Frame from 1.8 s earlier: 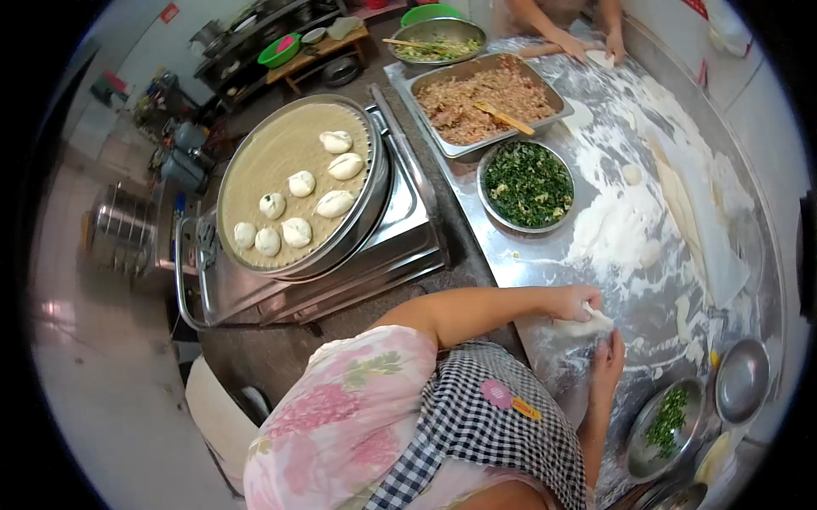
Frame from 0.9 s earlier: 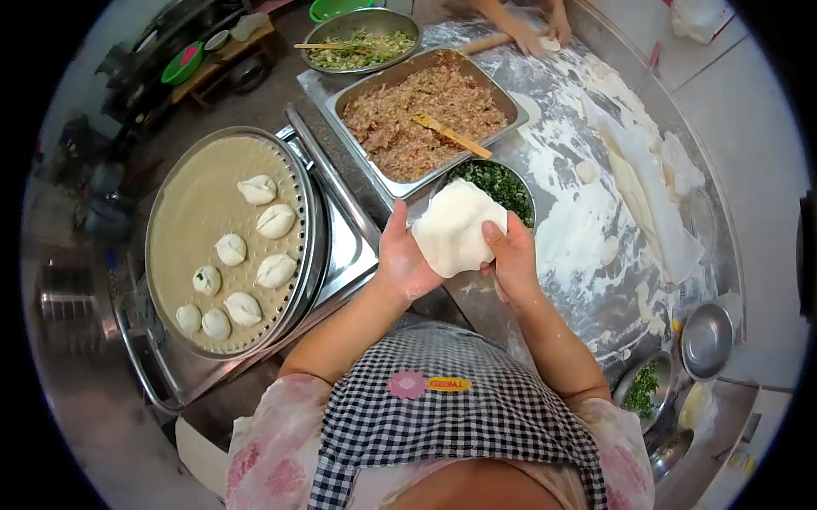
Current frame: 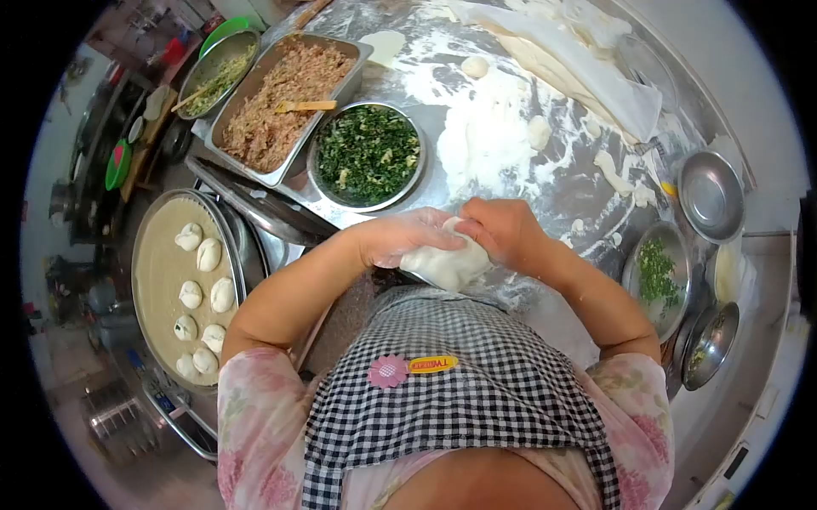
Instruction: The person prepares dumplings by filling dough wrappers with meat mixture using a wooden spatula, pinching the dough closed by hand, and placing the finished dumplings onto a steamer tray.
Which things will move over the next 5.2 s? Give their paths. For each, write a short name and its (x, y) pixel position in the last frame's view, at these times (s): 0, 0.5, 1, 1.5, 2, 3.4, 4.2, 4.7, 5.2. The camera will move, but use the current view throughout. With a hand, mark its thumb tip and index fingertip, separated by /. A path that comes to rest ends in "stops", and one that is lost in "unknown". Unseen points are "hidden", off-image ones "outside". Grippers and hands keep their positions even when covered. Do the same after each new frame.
white dough wrapper (dumpling): (447, 261) (499, 234) (433, 213) (229, 206) (186, 204) (177, 138) (173, 166) (199, 179) (206, 180)
flat wooden spatula: (306, 106) (306, 106) (306, 106) (294, 107) (286, 107) (237, 120) (264, 120) (260, 148) (234, 184)
left hand: (464, 244)/(478, 243) (489, 201)/(510, 207) (432, 202)/(427, 178) (245, 182)/(243, 186) (179, 192)/(189, 174) (190, 121)/(189, 116) (184, 149)/(178, 149) (211, 168)/(206, 168) (212, 170)/(201, 162)
right hand: (464, 235)/(468, 226) (542, 191)/(538, 182) (436, 196)/(431, 188) (299, 112)/(304, 106) (277, 110)/(275, 110) (239, 121)/(213, 112) (261, 112)/(249, 112) (256, 142)/(253, 139) (243, 174)/(225, 166)

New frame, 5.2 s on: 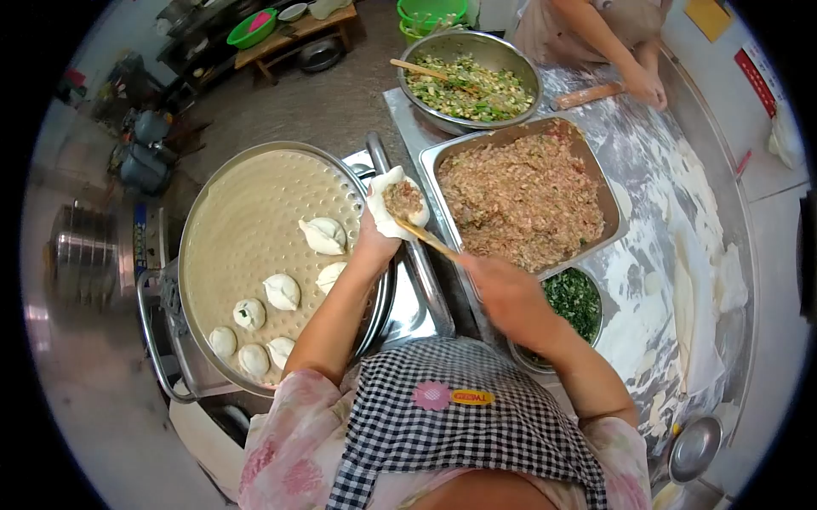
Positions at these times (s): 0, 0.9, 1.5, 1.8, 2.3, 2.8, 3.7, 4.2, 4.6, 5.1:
white dough wrapper (dumpling): (398, 204) (513, 312) (479, 370) (473, 373) (427, 408) (331, 351) (274, 245) stops
flat wooden spatula: (426, 237) (544, 235) stops
left hand: (417, 204)/(404, 175) (505, 339)/(517, 256) (492, 377)/(496, 351) (481, 388)/(480, 348) (428, 403)/(440, 391) (321, 334)/(332, 328) (261, 238)/(265, 232) (248, 216)/(249, 189) (596, 276)/(600, 252) (618, 203)/(620, 177)
right hand: (482, 286)/(468, 257) (557, 348)/(537, 305) (501, 373)/(514, 355) (490, 372)/(497, 356) (438, 402)/(425, 372) (325, 339)/(319, 327) (280, 252)/(281, 241) (484, 385)/(495, 365) (616, 436)/(627, 429) (612, 435)/(624, 428)

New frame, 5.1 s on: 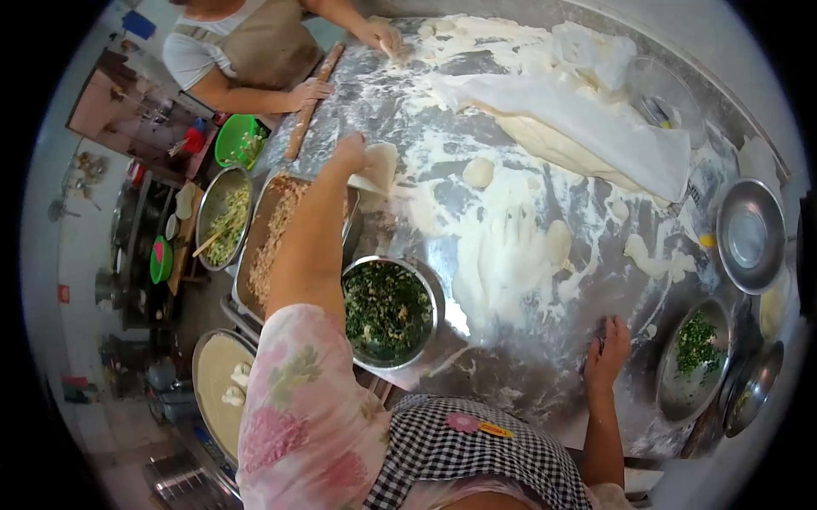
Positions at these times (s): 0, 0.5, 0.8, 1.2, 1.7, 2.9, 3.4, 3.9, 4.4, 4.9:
white dough wrapper (dumpling): (375, 168) (385, 163) (507, 322) (516, 362) (499, 408) (245, 374) (232, 354) (226, 328) (222, 310) (226, 321)
flat wooden spatula: (310, 271) (310, 271) (310, 271) (310, 271) (310, 271) (270, 264) (279, 289) (255, 291) stops
left hand: (377, 160)/(362, 141) (391, 166)/(385, 149) (514, 319)/(517, 286) (506, 358)/(498, 346) (490, 405)/(490, 390) (228, 368)/(231, 362) (224, 348)/(222, 341) (221, 317)/(219, 314) (228, 312)/(215, 304) (231, 325)/(209, 304)
right hand: (600, 339)/(610, 320) (600, 341)/(610, 319) (600, 342)/(609, 322) (596, 347)/(610, 328) (525, 409)/(512, 395) (281, 280)/(285, 275) (274, 302)/(275, 302) (250, 313)/(245, 305) (267, 312)/(231, 311) (255, 307)/(227, 306)

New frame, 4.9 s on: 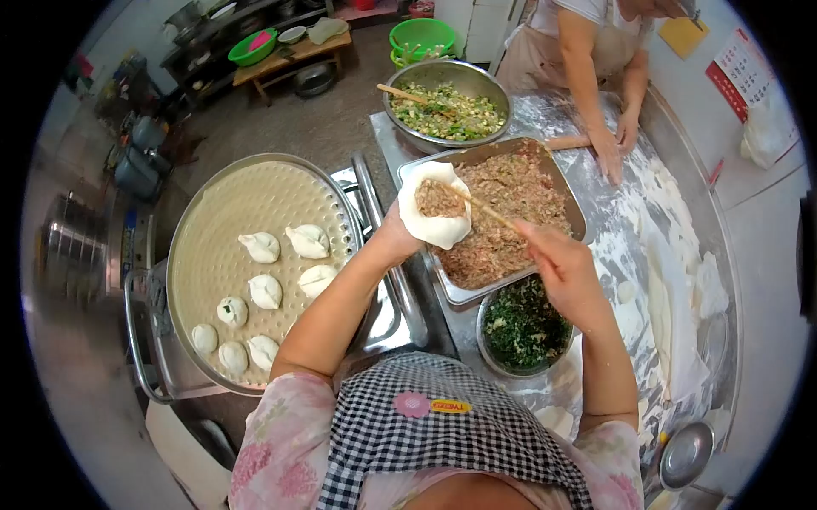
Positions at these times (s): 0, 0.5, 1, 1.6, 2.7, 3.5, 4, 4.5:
white dough wrapper (dumpling): (435, 204) (421, 218) (465, 279) (508, 384) (477, 426) (340, 328) (294, 200) (299, 198)
flat wooden spatula: (485, 209) (457, 240) (527, 236) stops
left hand: (464, 224)/(454, 174) (442, 236)/(432, 191) (480, 307)/(484, 249) (507, 432)/(509, 340) (491, 433)/(490, 406) (328, 310)/(343, 303) (278, 199)/(280, 177) (286, 193)/(288, 181)
right hand: (537, 252)/(517, 220) (498, 275)/(482, 252) (473, 303)/(493, 247) (540, 395)/(537, 361) (493, 424)/(498, 411) (341, 310)/(337, 297) (299, 206)/(304, 191) (314, 201)/(322, 192)

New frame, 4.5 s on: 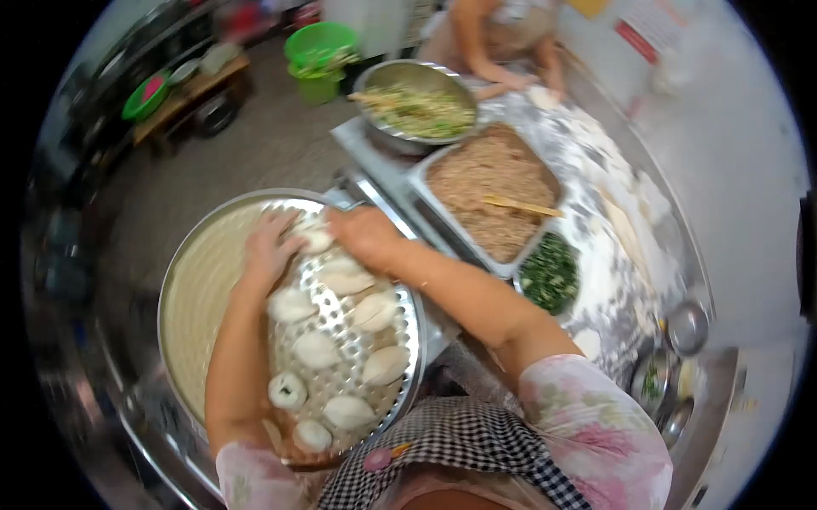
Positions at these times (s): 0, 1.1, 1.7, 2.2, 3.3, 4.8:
flat white dough wrapper: (586, 344) (575, 347) (615, 337) (615, 328) stops
white dough wrapper (dumpling): hidden (581, 194) (581, 194) (536, 177) (625, 333) (427, 247)
flat wooden spatula: (523, 205) (523, 205) (523, 205) (523, 205) (523, 205) (458, 208)
left hand: (302, 233)/(296, 219) (590, 336)/(585, 329) (637, 333)/(637, 324) (546, 166)/(542, 149) (622, 315)/(618, 314) (441, 225)/(444, 234)
right hand: (335, 232)/(334, 220) (624, 375)/(619, 371) (623, 350)/(623, 342) (622, 349)/(629, 340) (625, 330)/(618, 323) (488, 229)/(480, 222)

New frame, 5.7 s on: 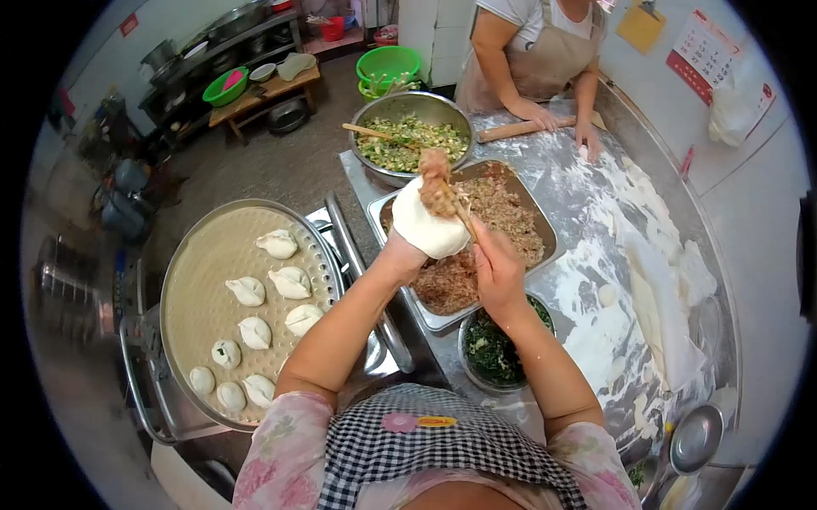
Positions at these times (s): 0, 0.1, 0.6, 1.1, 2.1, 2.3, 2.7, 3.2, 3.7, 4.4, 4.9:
white dough wrapper (dumpling): (429, 219) (433, 217) (428, 242) (391, 260) (398, 264) (400, 259) (395, 251) (398, 258) (472, 329) (485, 504) outside
flat wooden spatula: (457, 207) (460, 210) (453, 231) (463, 237) (465, 239) (443, 255) (454, 263) (439, 278) (510, 263) stops
left hand: (470, 213)/(456, 193) (475, 212)/(462, 188) (461, 253)/(458, 212) (437, 267)/(419, 219) (436, 276)/(425, 231) (436, 272)/(426, 228) (432, 262)/(420, 221) (428, 265)/(412, 226) (483, 334)/(478, 267) (474, 424)/(465, 375) (431, 477)/(439, 444)
right hand: (478, 248)/(476, 217) (490, 254)/(481, 225) (510, 268)/(491, 242) (499, 279)/(485, 253) (499, 278)/(486, 254) (490, 288)/(471, 266) (495, 300)/(481, 276) (476, 307)/(461, 286) (463, 325)/(472, 271) (500, 411)/(505, 394) (448, 459)/(455, 445)

